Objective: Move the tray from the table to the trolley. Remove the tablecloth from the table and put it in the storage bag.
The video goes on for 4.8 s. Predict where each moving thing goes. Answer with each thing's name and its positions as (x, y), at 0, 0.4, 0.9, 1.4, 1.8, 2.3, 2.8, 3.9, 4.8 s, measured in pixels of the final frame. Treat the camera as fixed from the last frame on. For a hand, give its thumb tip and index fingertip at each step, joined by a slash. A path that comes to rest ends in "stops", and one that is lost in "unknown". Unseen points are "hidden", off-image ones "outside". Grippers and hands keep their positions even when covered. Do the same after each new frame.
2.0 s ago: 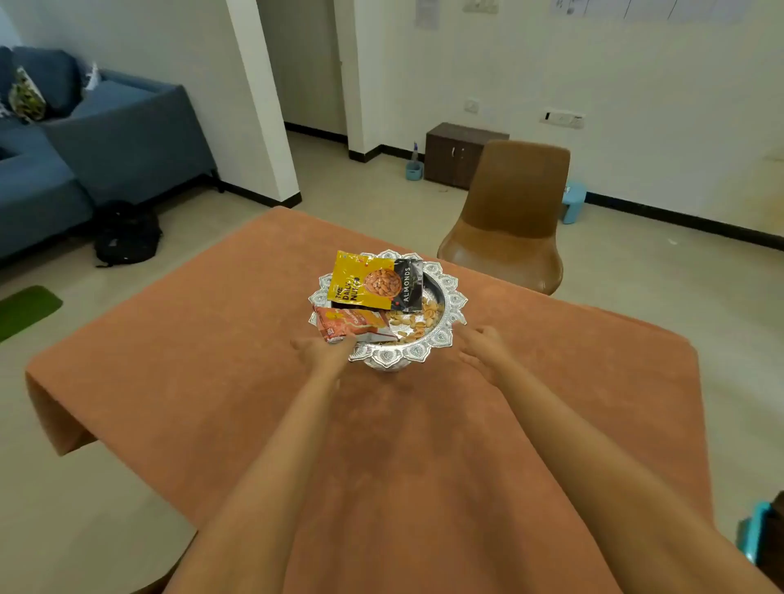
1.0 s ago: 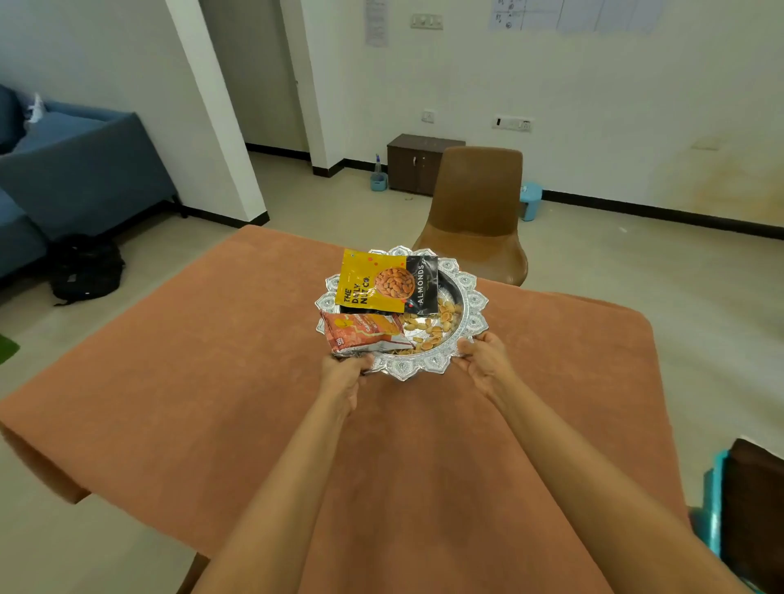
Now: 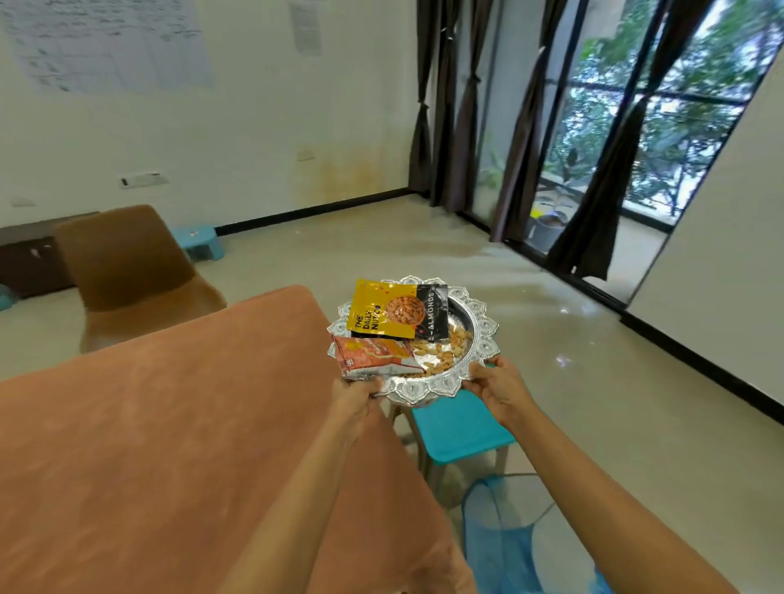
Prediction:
ornate silver tray with snack packets: (414, 339) (475, 350) (475, 374) (474, 396) (471, 400) (467, 393) stops
plain terracotta tablecloth: (184, 453) (184, 453) (184, 453) (184, 453) (184, 453) (184, 453) (184, 453) (86, 555) (121, 547)
left hand: (382, 388)/(379, 373) (448, 387)/(440, 375) (455, 405)/(441, 397) (455, 426)/(442, 417) (450, 431)/(436, 422) (371, 411)/(366, 397) (137, 592)/outside (135, 585)/(138, 585) (212, 526)/(220, 503)
right hand: (468, 370)/(476, 361) (522, 379)/(526, 368) (517, 401)/(519, 391) (513, 425)/(517, 412) (507, 428)/(511, 421) (429, 409)/(435, 396) (331, 497)/(351, 441) (212, 533)/(217, 483) (175, 518)/(213, 485)

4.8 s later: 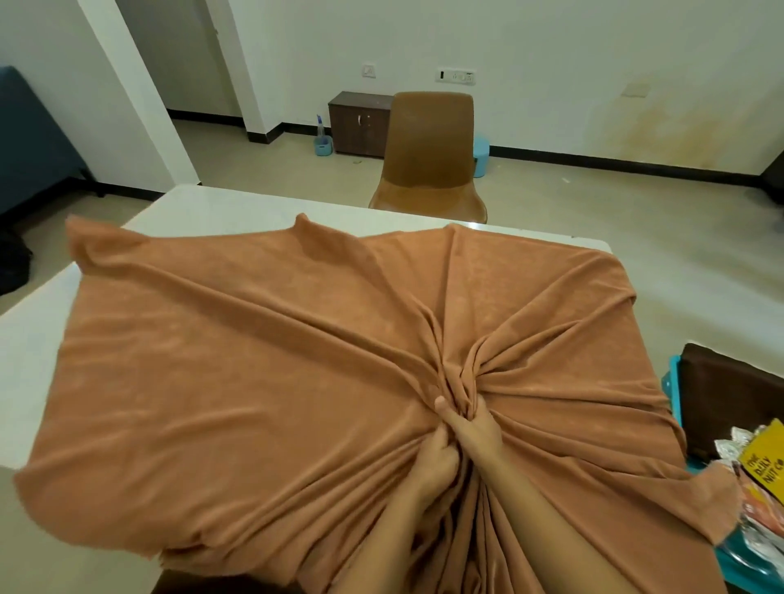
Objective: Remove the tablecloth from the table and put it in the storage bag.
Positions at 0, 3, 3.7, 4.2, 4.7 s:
plain terracotta tablecloth: (386, 392) (465, 414) (513, 413) (782, 549) outside
left hand: (464, 438)/(472, 419) (384, 411)/(381, 404) (537, 400)/(496, 358) unknown
right hand: (434, 403)/(462, 394) (543, 374)/(586, 382) (554, 380)/(524, 372) outside outside

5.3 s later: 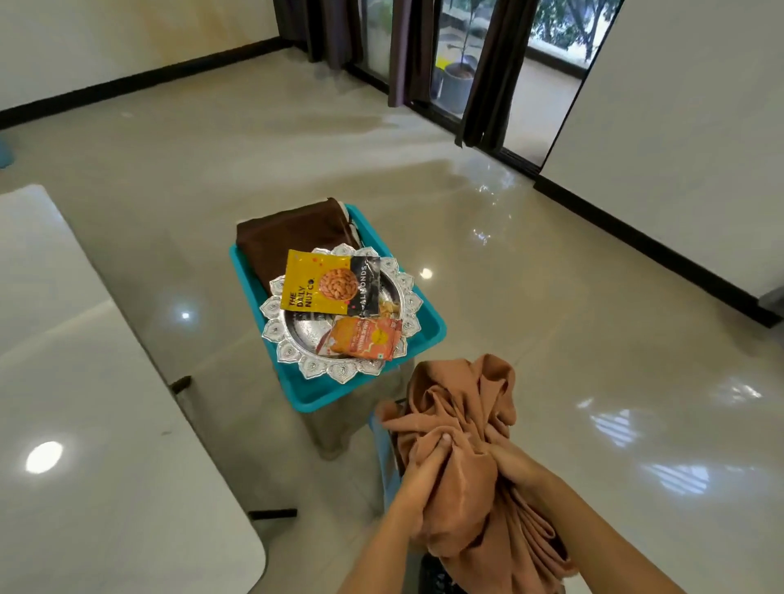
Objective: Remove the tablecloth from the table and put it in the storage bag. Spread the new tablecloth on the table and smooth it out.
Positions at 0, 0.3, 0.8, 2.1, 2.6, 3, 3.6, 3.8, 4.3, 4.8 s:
ornate silver tray with snack packets: (342, 312) (342, 312) (342, 312) (334, 308) (346, 318) (347, 316) (346, 315) (339, 305) (279, 322) (279, 322)
plain terracotta tablecloth: (466, 465) (452, 453) (449, 456) (403, 444) hidden hidden hidden hidden hidden hidden
brown and cream leaf-patterned tablecloth: (292, 235) (292, 235) (292, 235) (292, 235) (292, 235) (295, 238) (293, 216) (262, 174) (96, 121) outside
left hand: (455, 429)/(441, 437) (444, 432)/(416, 448) (411, 422)/(408, 429) (289, 319)/(281, 325) (254, 278)/(259, 285) (281, 284)/(274, 297) (251, 197)/(251, 202) (228, 130)/(228, 132) outside unknown
right hand: (458, 427)/(464, 411) (444, 431)/(448, 424) (449, 436)/(442, 434) (380, 305)/(386, 300) (361, 244)/(366, 236) (361, 254)/(363, 243) (355, 257)/(359, 244) (331, 245)/(345, 225) (113, 88)/(100, 67) outside

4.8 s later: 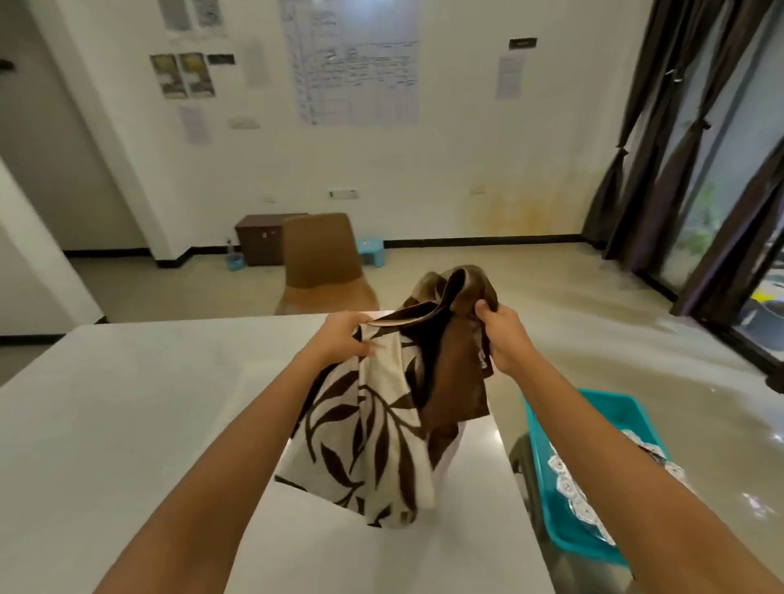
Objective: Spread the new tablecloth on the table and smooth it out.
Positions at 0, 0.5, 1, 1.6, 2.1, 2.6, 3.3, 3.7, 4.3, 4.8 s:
brown and cream leaf-patterned tablecloth: (398, 392) (285, 377) (261, 447) (298, 503) (292, 485) (281, 492) (283, 469) (287, 470) (276, 414) (261, 283)
left hand: (365, 352)/(368, 328) (218, 350)/(188, 342) (105, 364)/(128, 359) (233, 492)/(211, 503) (274, 466)/(282, 473) (220, 514)/(187, 559) (220, 461)/(234, 461) (224, 447)/(237, 446) (159, 388)/(161, 388) (70, 273)/(85, 270)
right hand: (475, 302)/(464, 306) (400, 315)/(388, 310) (382, 323)/(368, 320) (378, 444)/(391, 422) (303, 495)/(313, 500) (305, 501)/(294, 469) (215, 443)/(247, 412) (260, 426)/(257, 431) (339, 322)/(331, 312) (404, 244)/(403, 231)

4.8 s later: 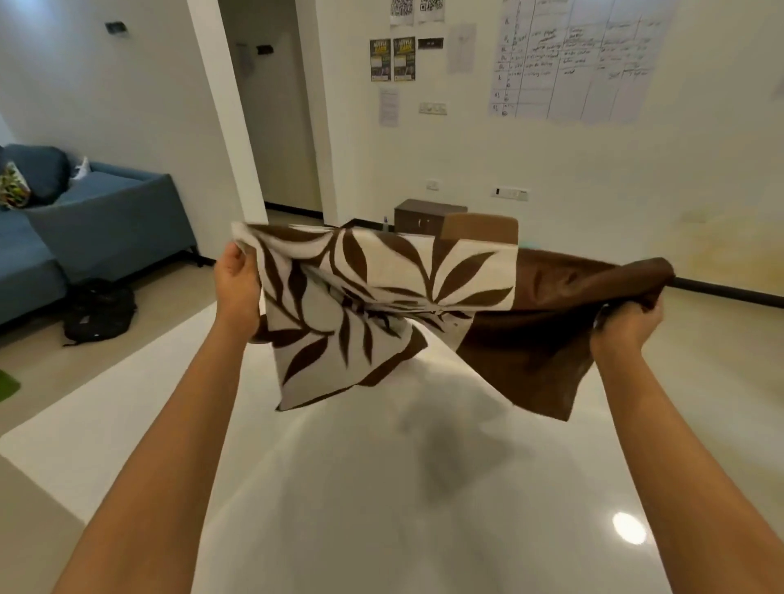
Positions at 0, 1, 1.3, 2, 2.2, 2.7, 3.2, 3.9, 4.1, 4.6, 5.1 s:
brown and cream leaf-patterned tablecloth: (429, 306) (407, 446) (436, 483) (430, 468) (417, 469) (379, 481) (397, 487) (407, 501) (406, 501) (409, 487) (413, 460)
left hand: (258, 253)/(270, 254) (405, 569)/(385, 520) (388, 522)/(387, 519) (344, 457)/(343, 466) (334, 436)/(325, 419) (227, 460)/(191, 464) (336, 445)/(321, 460) (360, 423)/(362, 388) (352, 426)/(357, 403) (347, 413)/(341, 415) (345, 349)/(341, 362)
right hand: (628, 300)/(631, 280) outside/(489, 543) (502, 558)/(519, 560) (423, 470)/(442, 439) (394, 488)/(419, 442) (397, 497)/(421, 448) (477, 473)/(484, 459) (493, 450)/(496, 427) (488, 447)/(495, 450) (498, 430)/(493, 427) (521, 376)/(521, 384)

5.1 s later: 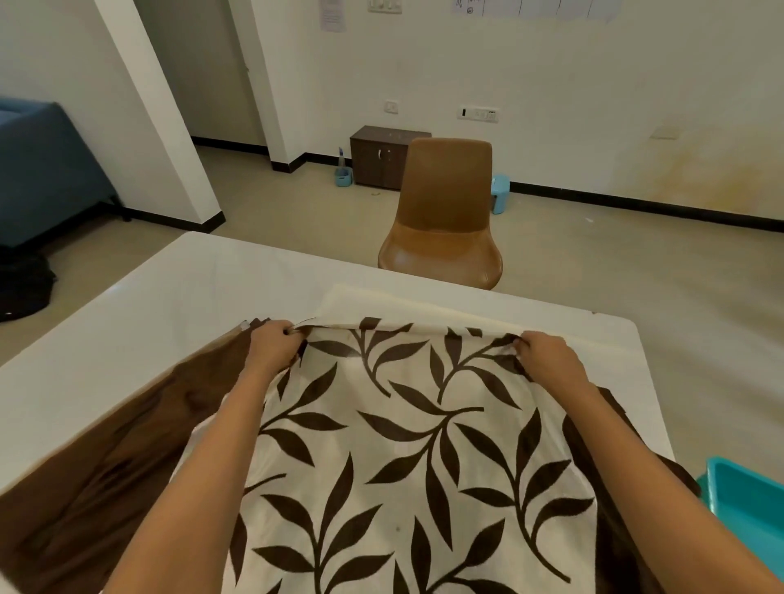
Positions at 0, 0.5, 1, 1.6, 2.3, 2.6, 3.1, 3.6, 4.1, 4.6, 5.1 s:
brown and cream leaf-patterned tablecloth: (398, 459) (415, 409) (397, 422) (393, 416) (401, 401) (403, 402) (390, 411) (396, 408) (410, 423) (435, 394) (416, 386)
left hand: (300, 329)/(295, 347) (366, 277)/(359, 251) (396, 425)/(385, 383) (396, 502)/(398, 497) (417, 497)/(424, 512) (468, 504)/(479, 506) (414, 497)/(425, 509) (298, 535)/(305, 538) (281, 475)/(300, 488) (370, 364)/(353, 359) (371, 421)/(367, 429)
right hand: (520, 343)/(519, 351) (528, 265)/(530, 261) (467, 413)/(469, 390) (467, 437)/(478, 406) (498, 489)/(491, 499) (542, 487)/(538, 461) (567, 453)/(554, 450) (545, 418)/(565, 392) (523, 565)/(505, 560) (551, 429)/(553, 412) (486, 438)/(485, 451)

